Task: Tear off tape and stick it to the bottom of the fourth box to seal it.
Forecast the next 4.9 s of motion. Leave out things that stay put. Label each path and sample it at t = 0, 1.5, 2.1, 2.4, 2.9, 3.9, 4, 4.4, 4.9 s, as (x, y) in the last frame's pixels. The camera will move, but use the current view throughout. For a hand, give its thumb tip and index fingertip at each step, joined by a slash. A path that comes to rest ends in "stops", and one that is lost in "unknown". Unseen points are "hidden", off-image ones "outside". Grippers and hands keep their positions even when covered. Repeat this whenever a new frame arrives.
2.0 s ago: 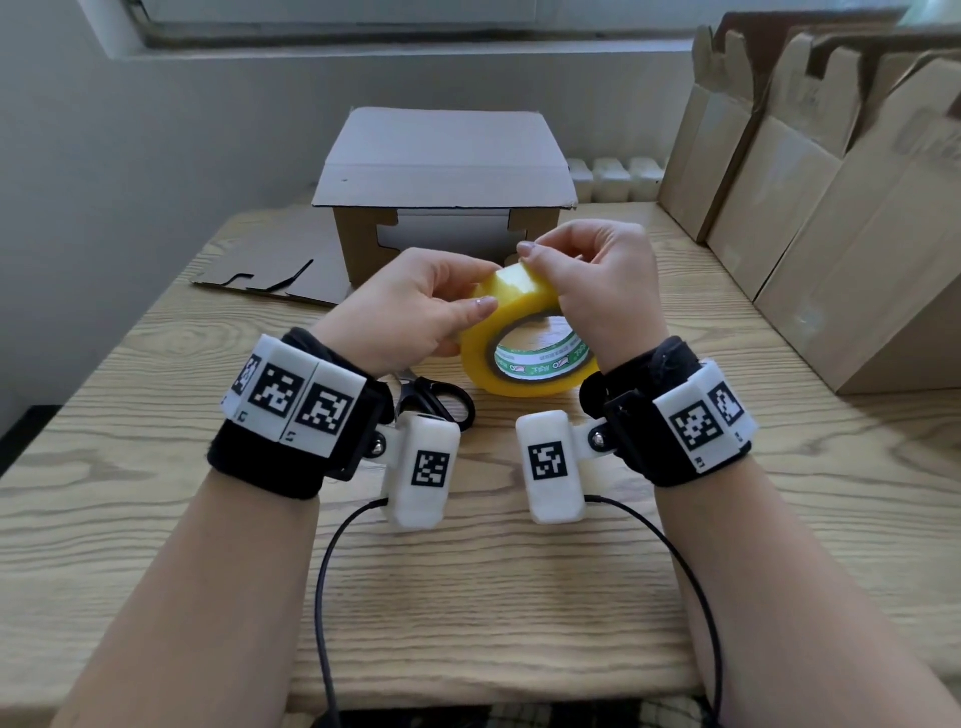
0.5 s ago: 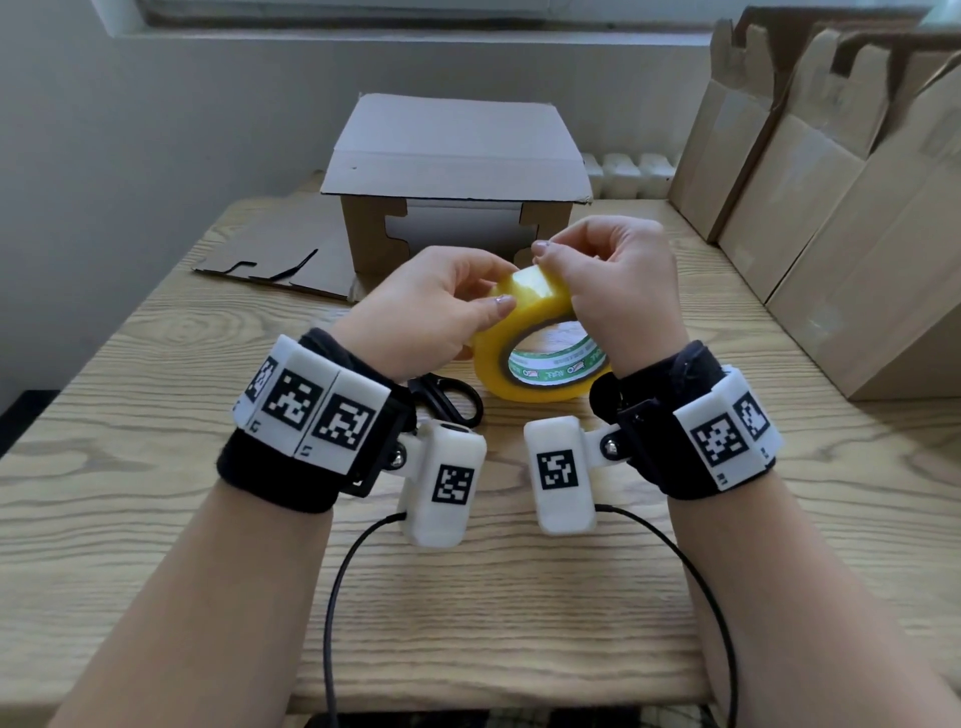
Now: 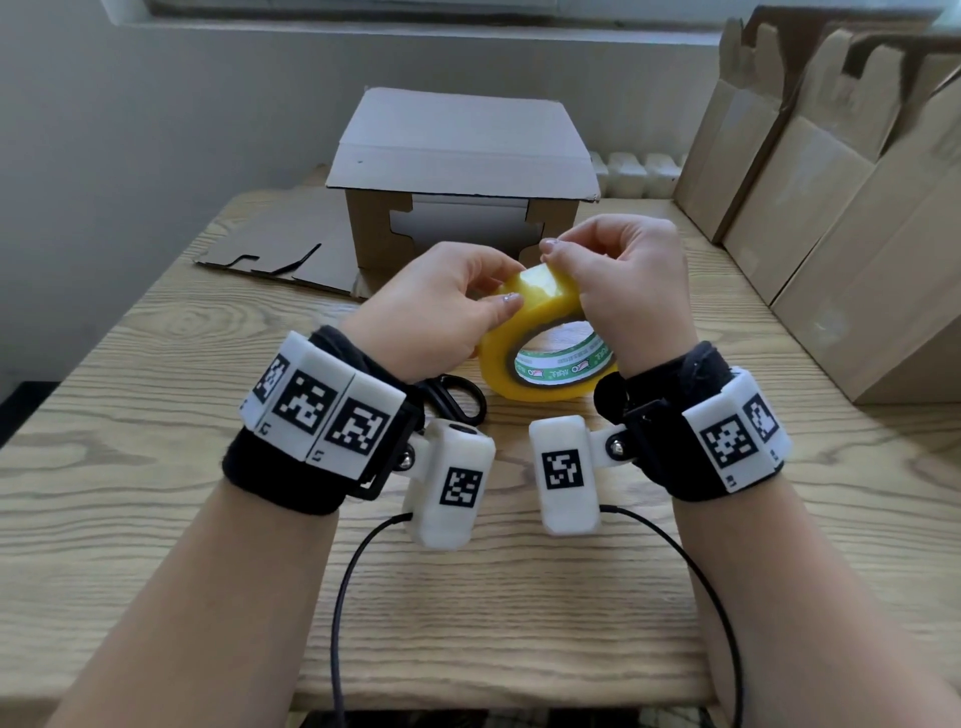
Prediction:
left hand: (522, 297)/(534, 281) (507, 315)/(532, 289) (560, 284)/(530, 305) (536, 272)/(523, 293) (535, 279)/(519, 295) (519, 286)/(520, 313) (519, 274)/(521, 310) (536, 264)/(517, 293) (524, 278)/(520, 315)
right hand: (540, 237)/(542, 257) (539, 239)/(540, 264) (563, 231)/(563, 255) (563, 231)/(560, 251) (566, 228)/(563, 242) (568, 231)/(565, 242) (570, 230)/(565, 242) (566, 231)/(563, 244) (562, 234)/(560, 242)

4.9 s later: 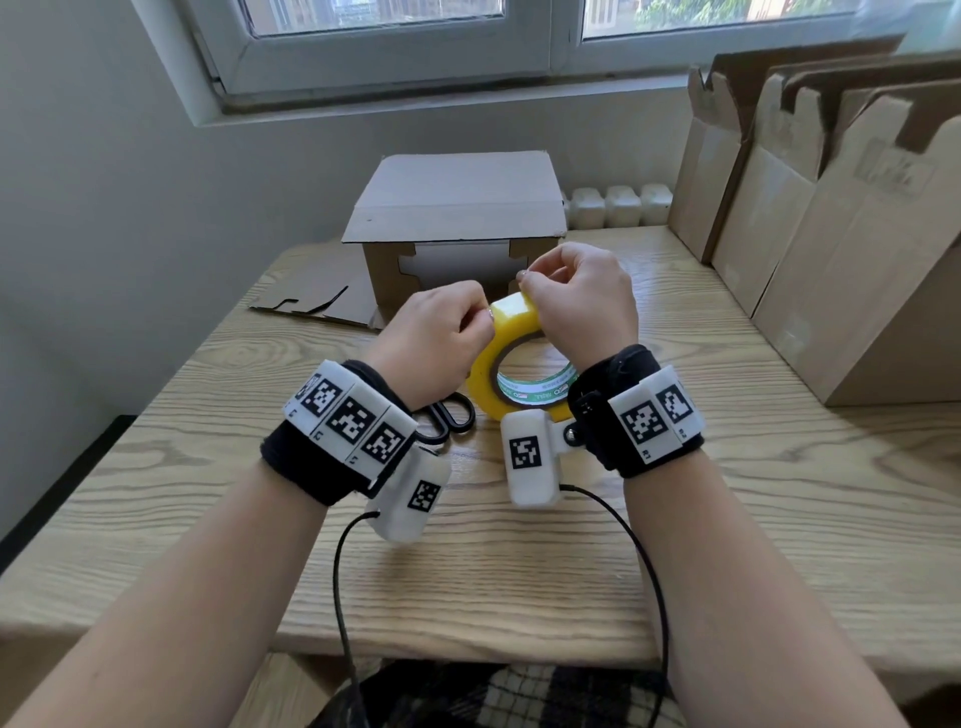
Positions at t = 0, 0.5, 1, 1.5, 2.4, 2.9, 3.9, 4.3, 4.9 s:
yellow tape roll: (524, 359) (526, 358) (531, 356) (536, 355) (502, 323) (474, 340) stops
left hand: (489, 305)/(484, 335) (488, 308)/(488, 337) (480, 299)/(481, 329) (506, 313)/(525, 329) (486, 271)/(460, 298) (460, 272)/(475, 291) (466, 273)/(479, 294) (472, 278)/(482, 298) (474, 277)/(483, 301)
right hand: (524, 267)/(526, 274) (528, 267)/(527, 272) (530, 268)/(532, 273) (541, 257)/(550, 272) (511, 276)/(508, 290) (475, 290)/(465, 295) (499, 287)/(478, 283) (492, 287)/(479, 283) (505, 289)/(480, 281)

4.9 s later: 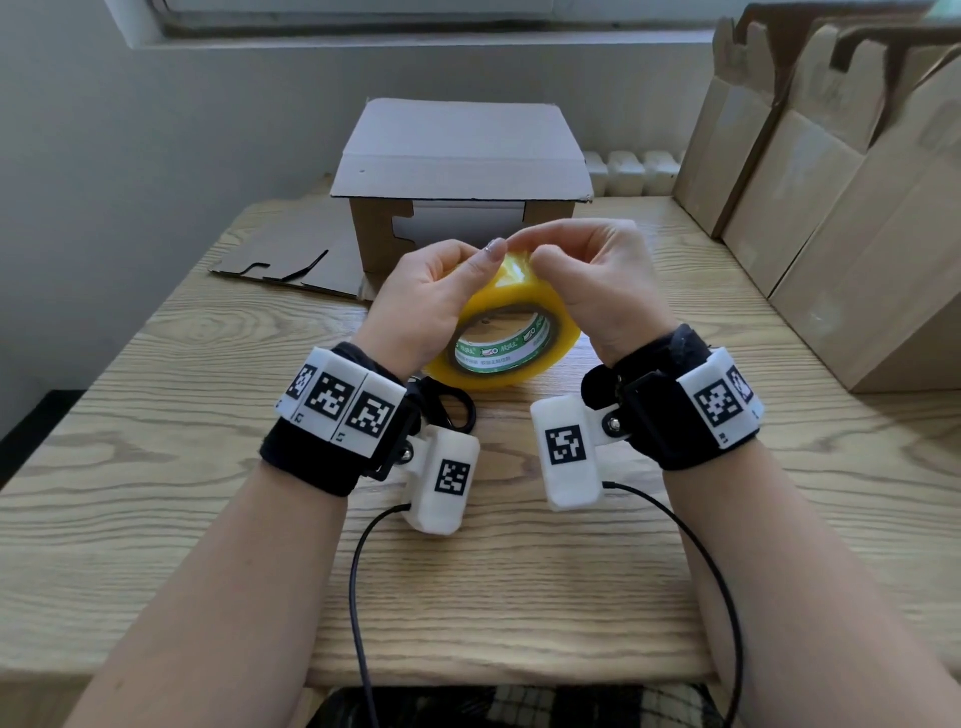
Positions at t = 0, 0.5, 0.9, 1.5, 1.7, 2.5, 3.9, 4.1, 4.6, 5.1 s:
yellow tape roll: (502, 321) (502, 321) (502, 322) (497, 320) (497, 321) (493, 319) (495, 319) (489, 316) (429, 319) (427, 322)
left hand: (499, 244)/(506, 271) (495, 243)/(503, 277) (496, 243)/(504, 277) (484, 237)/(493, 279) (484, 239)/(494, 278) (487, 234)/(485, 280) (482, 239)/(489, 275) (492, 234)/(492, 275) (461, 236)/(450, 262) (458, 237)/(450, 260)
right hand: (532, 259)/(506, 248) (521, 260)/(508, 253) (528, 261)/(508, 249) (513, 267)/(503, 251) (521, 267)/(505, 249) (535, 258)/(506, 246) (510, 262)/(529, 246) (512, 256)/(534, 268) (481, 276)/(507, 295) (484, 267)/(505, 299)

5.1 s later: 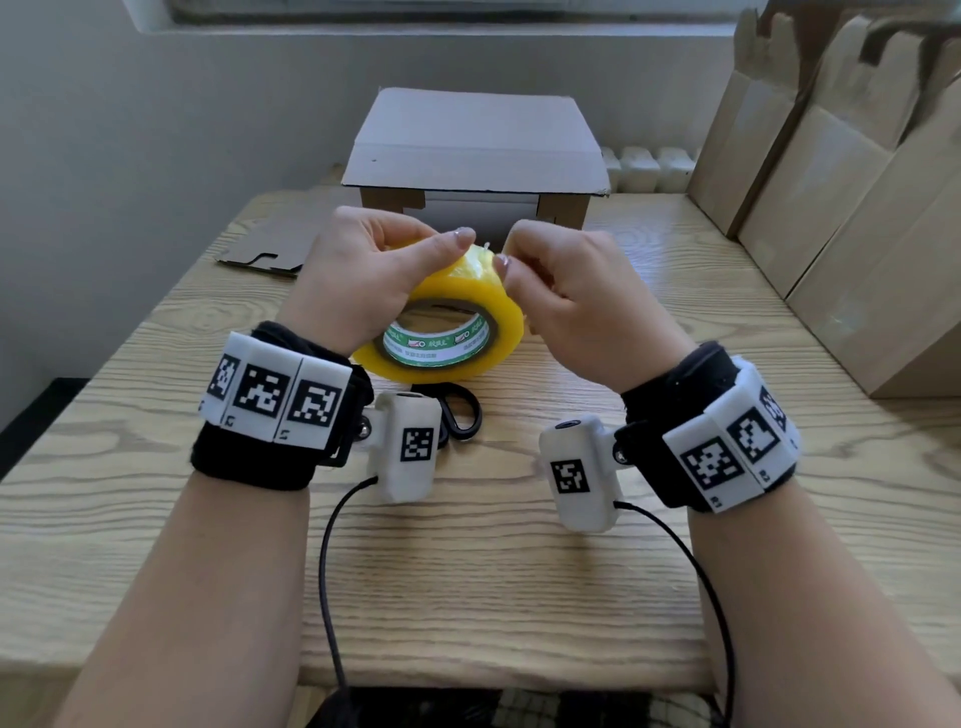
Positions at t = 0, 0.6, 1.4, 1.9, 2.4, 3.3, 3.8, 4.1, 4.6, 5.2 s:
yellow tape roll: (440, 315) (441, 315) (442, 315) (447, 314) (453, 317) (481, 285) (449, 275) (387, 272) (288, 264) (309, 297)
left hand: (474, 229)/(465, 252) (485, 233)/(475, 254) (474, 226)/(467, 253) (483, 231)/(472, 256) (475, 229)/(472, 257) (453, 212)/(463, 219) (470, 210)/(461, 248) (370, 177)/(413, 229) (225, 166)/(273, 216) (262, 223)/(324, 205)
right hand: (500, 260)/(520, 294) (503, 281)/(528, 308) (495, 264)/(519, 283) (516, 263)/(532, 293) (518, 247)/(525, 286) (666, 177)/(648, 210) (669, 193)/(646, 220) (672, 217)/(653, 241) (637, 241)/(618, 263) (635, 244)/(612, 264)

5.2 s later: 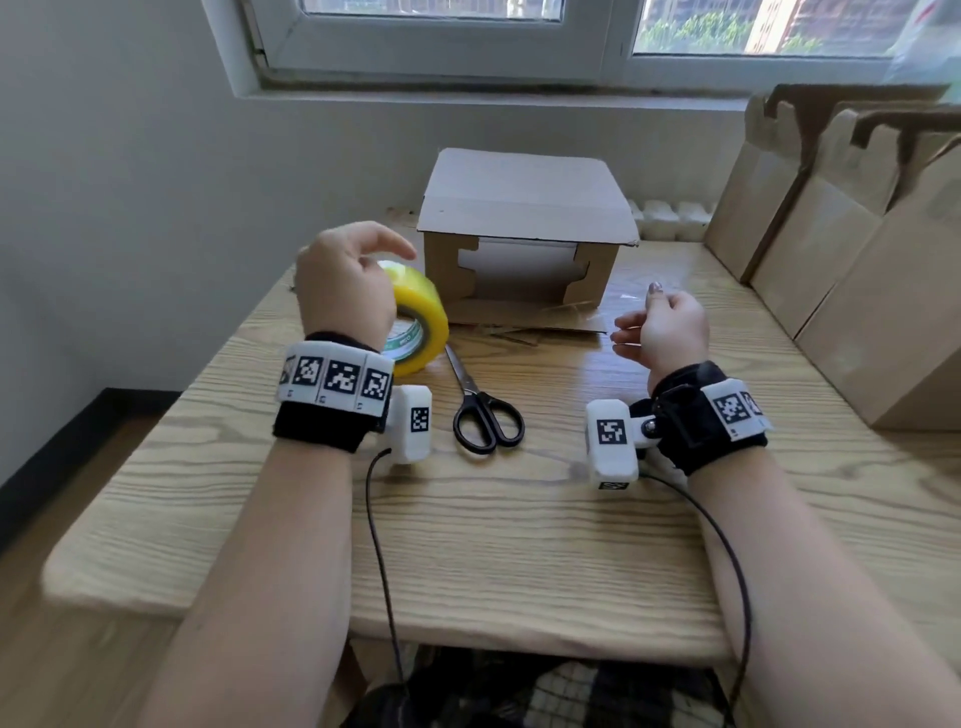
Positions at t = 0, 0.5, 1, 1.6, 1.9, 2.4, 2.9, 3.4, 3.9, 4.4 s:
yellow tape roll: (390, 320) (376, 316) (408, 369) (369, 361) (370, 358) (371, 352) (378, 367) (366, 381) stops
left hand: (360, 260)/(410, 247) (393, 253)/(408, 253) (456, 331)/(414, 332) (441, 362)/(427, 334) (413, 326)/(402, 311) (403, 349)/(420, 317) (421, 372)/(425, 347) (436, 361)/(383, 340) (426, 377)/(378, 330) (422, 390)/(382, 320)
right hand: (660, 286)/(639, 303) (670, 290)/(649, 305) (673, 304)/(648, 324) (668, 313)/(670, 294) (669, 324)/(658, 295) (673, 315)/(671, 299) (698, 346)/(675, 323) (703, 338)/(692, 330) (710, 345)/(684, 347) (467, 406)/(475, 401)

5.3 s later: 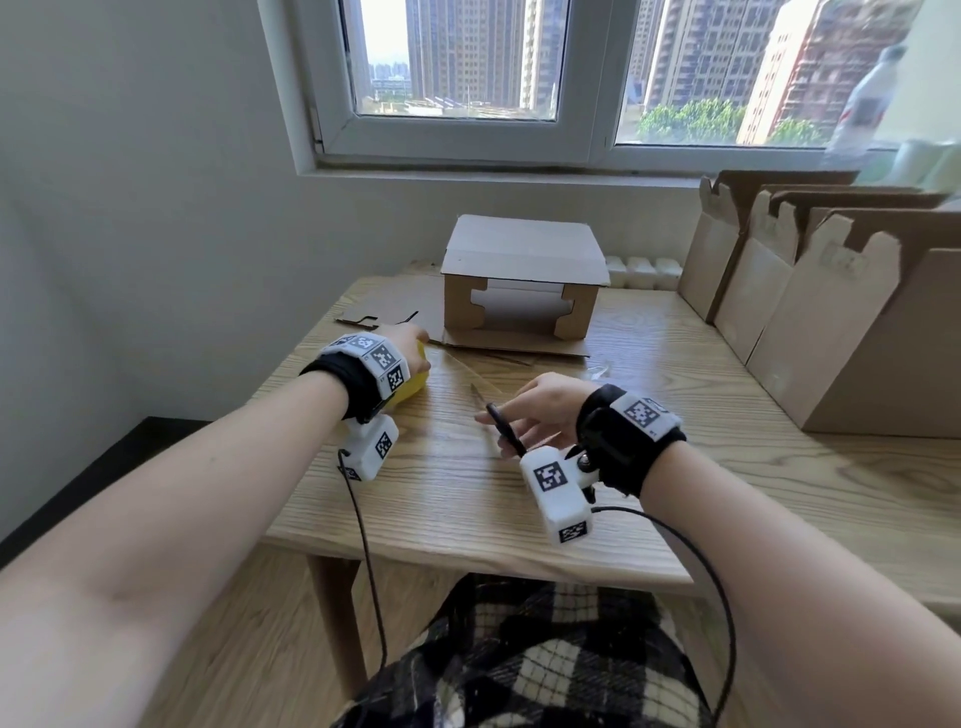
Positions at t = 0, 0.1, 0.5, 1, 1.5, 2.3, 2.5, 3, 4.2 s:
black-handled scissors: (497, 419) (498, 422) (457, 391) (442, 368) (439, 350) (456, 356) (458, 361) (451, 369) (490, 420)
left hand: (424, 365)/(421, 338) (429, 365)/(421, 339) (430, 373)/(419, 335) (422, 400)/(399, 345) (421, 401)/(408, 340) (419, 398)/(415, 345) (415, 397)/(417, 348) (409, 392)/(418, 354) (407, 402)/(419, 353)
right hand: (470, 419)/(494, 431) (475, 421)/(495, 439) (440, 358)/(453, 417) (424, 341)/(438, 401) (419, 318)/(447, 349) (447, 353)/(460, 353) (449, 360)/(459, 365) (438, 356)/(451, 382) (512, 428)/(487, 402)

